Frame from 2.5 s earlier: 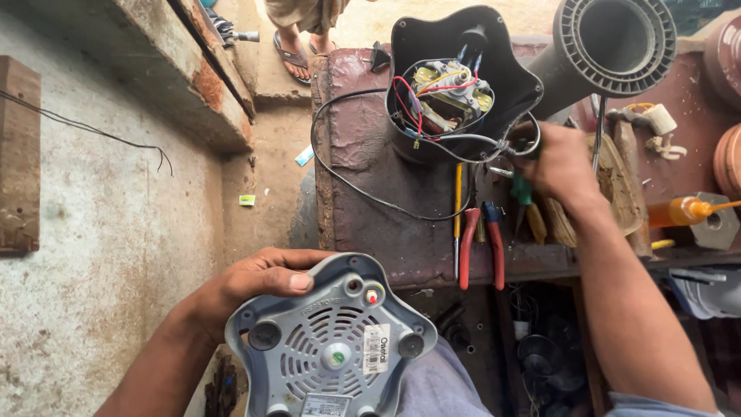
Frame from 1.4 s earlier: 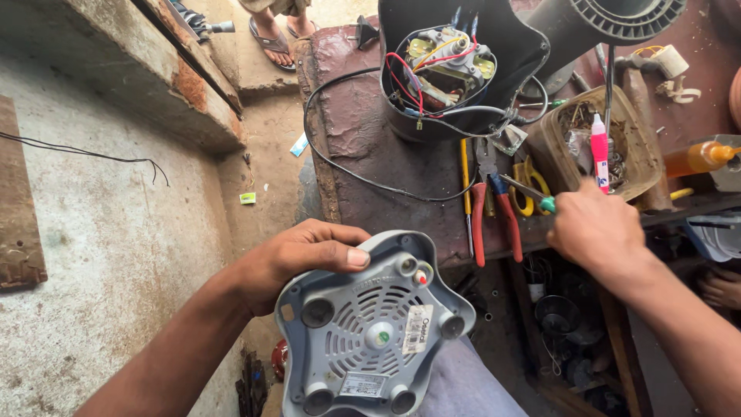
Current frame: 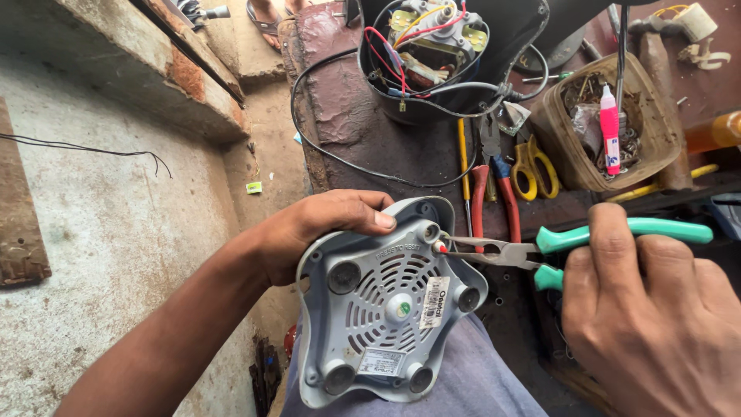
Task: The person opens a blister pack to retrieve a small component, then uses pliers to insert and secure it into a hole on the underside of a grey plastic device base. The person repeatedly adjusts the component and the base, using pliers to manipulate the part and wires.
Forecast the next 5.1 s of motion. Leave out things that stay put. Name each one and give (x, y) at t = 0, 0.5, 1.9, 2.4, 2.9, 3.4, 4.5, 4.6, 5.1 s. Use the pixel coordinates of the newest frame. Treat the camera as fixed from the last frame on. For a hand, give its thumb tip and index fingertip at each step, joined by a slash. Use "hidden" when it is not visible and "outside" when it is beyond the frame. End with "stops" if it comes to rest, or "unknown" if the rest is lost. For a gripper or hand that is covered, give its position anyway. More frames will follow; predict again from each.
grey plastic vented base: (394, 305) (390, 314) (395, 331) (407, 304) (420, 302) (419, 299) (416, 301) (418, 303) (412, 310)
green-handled long-nose pliers: (550, 255) (537, 274) (550, 292) (565, 263) (560, 259) (542, 251) (525, 255) (523, 257) (515, 261)
left hand: (386, 221)/(402, 238) (396, 235)/(409, 247) (408, 265)/(409, 270) (406, 218)/(434, 230) (430, 211)/(445, 225) (423, 208)/(442, 220) (415, 214)/(434, 226) (416, 216)/(434, 227) (403, 225)/(427, 232)
right hand: (598, 261)/(609, 254) (573, 283)/(599, 276) (586, 309)/(602, 320) (614, 263)/(632, 246) (647, 241)/(606, 217) (642, 232)/(607, 207) (603, 237)/(587, 216) (586, 235)/(584, 219) (594, 249)/(607, 249)

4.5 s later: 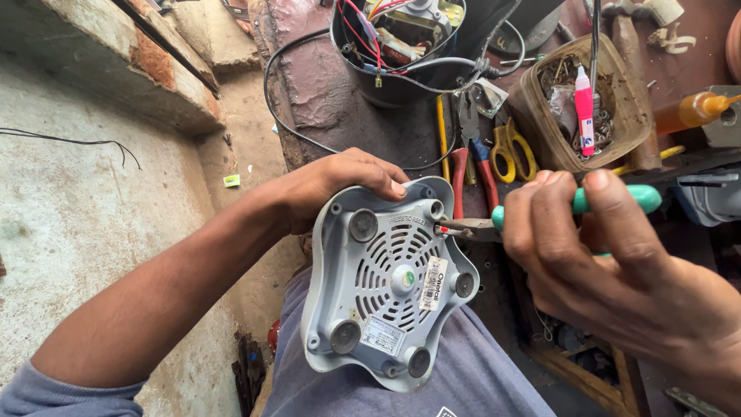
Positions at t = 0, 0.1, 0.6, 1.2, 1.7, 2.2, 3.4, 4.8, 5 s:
grey plastic vented base: (396, 280) (398, 283) (392, 289) (381, 298) (386, 300) (391, 304) (349, 306) (241, 214) (240, 233)
green-handled long-nose pliers: (504, 226) (501, 228) (494, 233) (481, 236) (491, 239) (510, 243) (499, 121) hidden hidden
black motor housing with wires and cord: (411, 30) (411, 30) (411, 30) (411, 30) (411, 30) (411, 30) (411, 30) (382, 9) (375, 77)
left hand: (393, 191)/(413, 205) (394, 193)/(413, 206) (381, 202)/(406, 211) (368, 214)/(394, 221) (375, 216)/(397, 223) (390, 223)/(401, 226) (336, 256)/(364, 222) (222, 163)/(265, 179) (219, 165)/(270, 202)
right hand: (579, 203)/(563, 183) (563, 202)/(561, 186) (571, 217)/(583, 216) (542, 228)/(550, 211) (558, 230)/(577, 210) (560, 248)/(595, 224) (488, 139)/(511, 138) (407, 130)/(408, 109) (444, 173)/(428, 152)

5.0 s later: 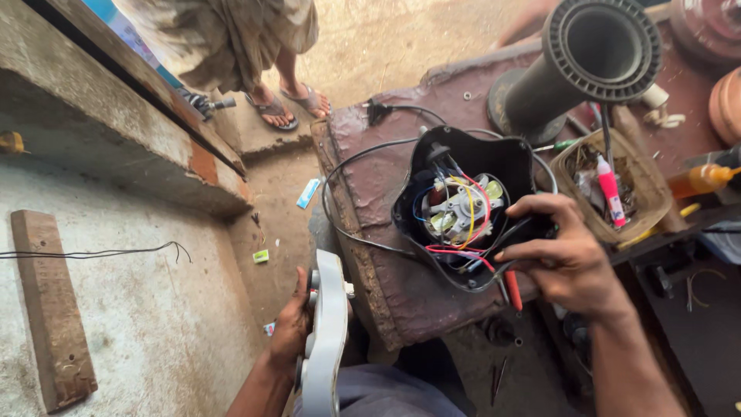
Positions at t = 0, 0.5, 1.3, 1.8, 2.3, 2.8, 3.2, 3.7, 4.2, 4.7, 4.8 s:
grey plastic vented base: (325, 332) (394, 364) (426, 250) (545, 209) (616, 235) (604, 225) (500, 152) (481, 176) (446, 150) (307, 190) (323, 189)
black motor housing with wires and cord: (465, 208) (490, 198) (490, 198) (422, 209) (462, 208) (460, 224) (465, 260) (465, 260) (465, 230) (414, 256) (413, 261)
left hand: (302, 271)/(347, 300) (412, 294)/(383, 298) (449, 273)/(377, 157) (383, 138)/(397, 118) (411, 262)/(415, 121) (414, 285)/(390, 158) (459, 248)/(496, 175) (408, 206)/(439, 162) (404, 205)/(400, 163) (314, 235)/(281, 218) (329, 234)/(285, 218)
right hand: (514, 267)/(502, 253) (534, 358)/(498, 308) (551, 294)/(543, 251) (641, 232)/(616, 229) (660, 256)/(643, 249) (657, 247)/(640, 233) (597, 239)/(607, 205) (537, 293)/(579, 269) (507, 246)/(525, 218) (439, 330)/(501, 278) (438, 331)/(496, 278)

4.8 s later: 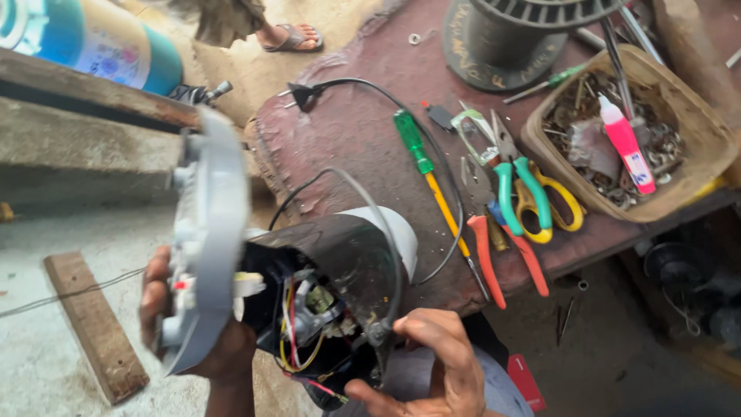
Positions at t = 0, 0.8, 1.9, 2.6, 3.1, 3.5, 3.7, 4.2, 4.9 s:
grey plastic vented base: (205, 241) (374, 299) (316, 299) (195, 373) (264, 330) (278, 315) (251, 346) (173, 410) (205, 388)
black motor housing with wires and cord: (324, 301) (307, 200) hidden outside stops
left hand: (219, 290)/(153, 292) (308, 374)/(309, 364) outside outside outside/(294, 381) (285, 354)/(249, 358) (278, 371)/(211, 397) outside (234, 403)/outside
right hand: (352, 384)/(417, 321) (541, 373)/(541, 274) (450, 414)/(440, 340) (418, 371)/(404, 349) (426, 340)/(420, 310) (428, 313)/(429, 281) (427, 342)/(419, 323) (372, 363)/(373, 341) (331, 375)/(339, 361)

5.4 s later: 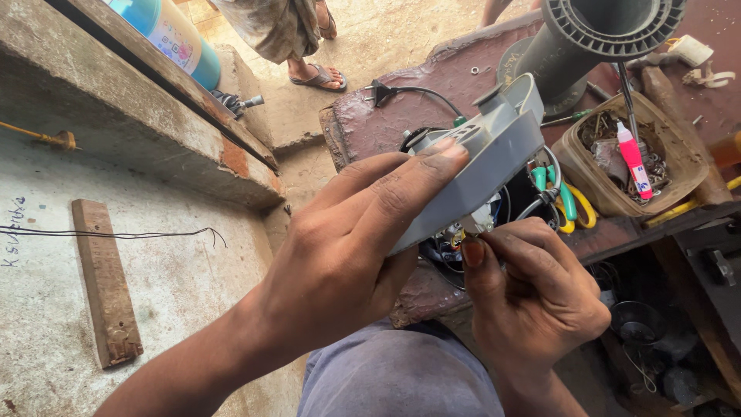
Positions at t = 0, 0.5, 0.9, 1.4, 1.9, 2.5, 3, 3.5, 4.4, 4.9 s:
grey plastic vented base: (465, 164) (468, 163) (468, 159) (471, 150) (480, 146) (482, 115) (443, 119) (417, 123) (389, 131) (400, 133)
left hand: (411, 235)/(447, 153) (419, 231)/(454, 151) (440, 225)/(467, 164) (429, 219)/(461, 163) (432, 226)/(461, 166) (451, 197)/(472, 134) (404, 197)/(406, 119) (391, 214)/(384, 155) (370, 210)/(377, 157) (393, 229)/(397, 182)
right hand: (472, 238)/(480, 231) (474, 235)/(483, 230) (482, 236)/(497, 228) (477, 234)/(495, 226) (504, 236)/(516, 226) (521, 216)/(527, 200) (488, 286)/(494, 246) (457, 255)/(458, 227) (440, 240)/(450, 218) (449, 239)/(462, 227)

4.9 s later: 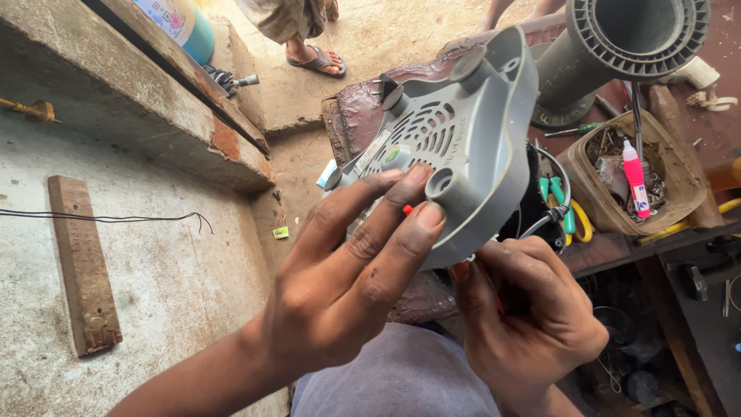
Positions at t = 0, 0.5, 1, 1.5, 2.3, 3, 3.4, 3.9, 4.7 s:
grey plastic vented base: (434, 151) (426, 151) (430, 145) (429, 158) (490, 168) (507, 157) (504, 152) (503, 152) (493, 151)
left hand: (415, 250)/(429, 205) (403, 220)/(418, 181) (391, 214)/(393, 166) (424, 231)/(435, 204) (495, 254)/(527, 213) (514, 244)/(545, 214) (513, 240)/(543, 209) (510, 241)/(539, 212) (479, 239)/(496, 201)
right hand: (464, 256)/(478, 246) (565, 261)/(583, 219) (478, 302)/(480, 272) (555, 270)/(559, 258) (550, 263)/(537, 254) (564, 261)/(541, 236) (529, 259)/(553, 240) (518, 249)/(561, 226) (530, 198)/(522, 180)

